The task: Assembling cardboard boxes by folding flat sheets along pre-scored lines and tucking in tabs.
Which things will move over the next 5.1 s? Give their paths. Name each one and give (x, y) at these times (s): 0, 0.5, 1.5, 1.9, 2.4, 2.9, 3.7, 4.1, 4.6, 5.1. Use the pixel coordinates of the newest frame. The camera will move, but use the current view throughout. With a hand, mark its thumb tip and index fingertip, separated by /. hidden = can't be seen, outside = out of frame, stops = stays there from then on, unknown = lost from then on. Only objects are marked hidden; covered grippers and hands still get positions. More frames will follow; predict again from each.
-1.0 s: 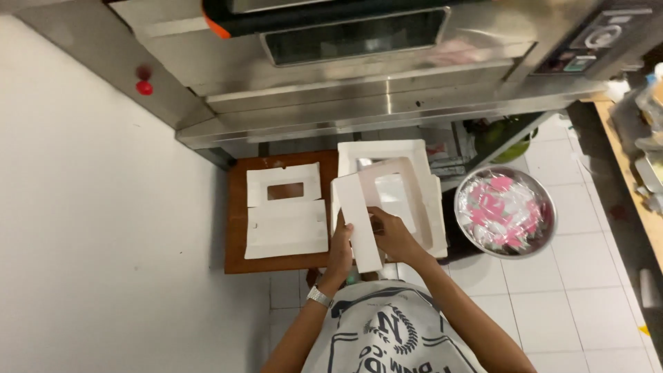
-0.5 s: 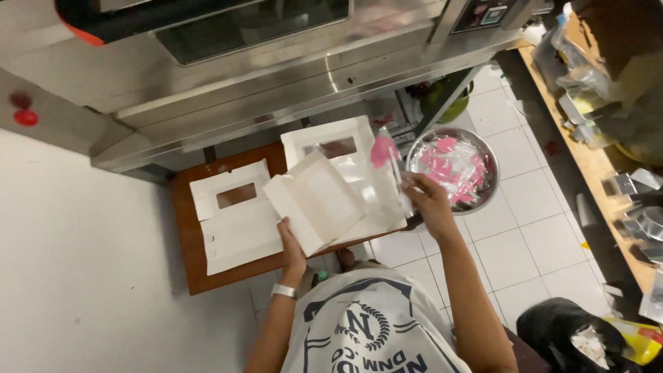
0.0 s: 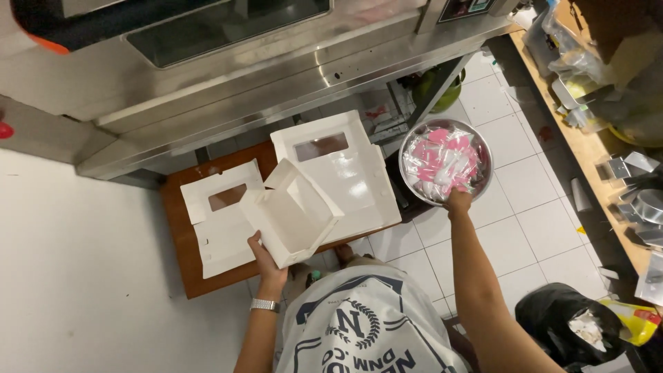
white cardboard box with window lid: (291, 212) (310, 194) (302, 240) (305, 211) (287, 216) (277, 233) (269, 222) (259, 203) (260, 215) (223, 216)
left hand: (257, 226)/(275, 222) (281, 211)/(292, 204) (308, 201)/(299, 216) (304, 206)/(313, 196) (314, 211)/(319, 206) (322, 213)/(318, 202) (317, 205)/(302, 189) (302, 203)/(297, 196) (260, 195)/(266, 197) (245, 201)/(244, 201)
right hand: (448, 183)/(449, 188) (341, 209)/(349, 176) (321, 209)/(327, 190) (310, 216)/(309, 191) (314, 222)/(308, 199) (325, 210)/(317, 207) (325, 199)/(321, 201) (309, 198)/(308, 199) (268, 199)/(270, 205) (249, 197)/(251, 202)

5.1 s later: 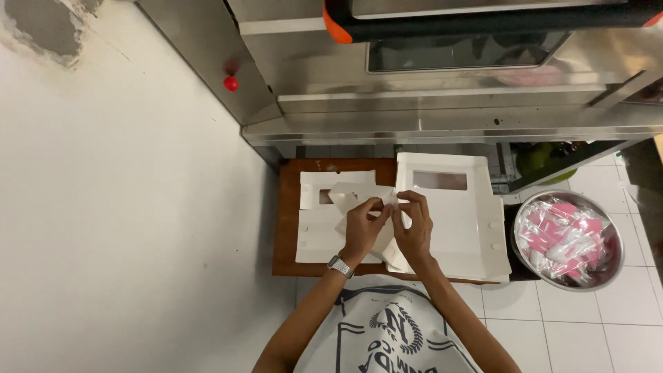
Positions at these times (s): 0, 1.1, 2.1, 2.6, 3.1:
white cardboard box with window lid: (365, 212) (321, 175) (321, 193) (318, 210) (323, 210)
left hand: (390, 206)/(386, 206) (303, 185)/(341, 184) (332, 205)/(338, 202) (349, 216)/(351, 222) (342, 221)/(341, 227)
right hand: (397, 204)/(398, 209) (347, 220)/(359, 189) (329, 225)/(350, 206) (349, 221)/(348, 215) (351, 220)/(350, 218)

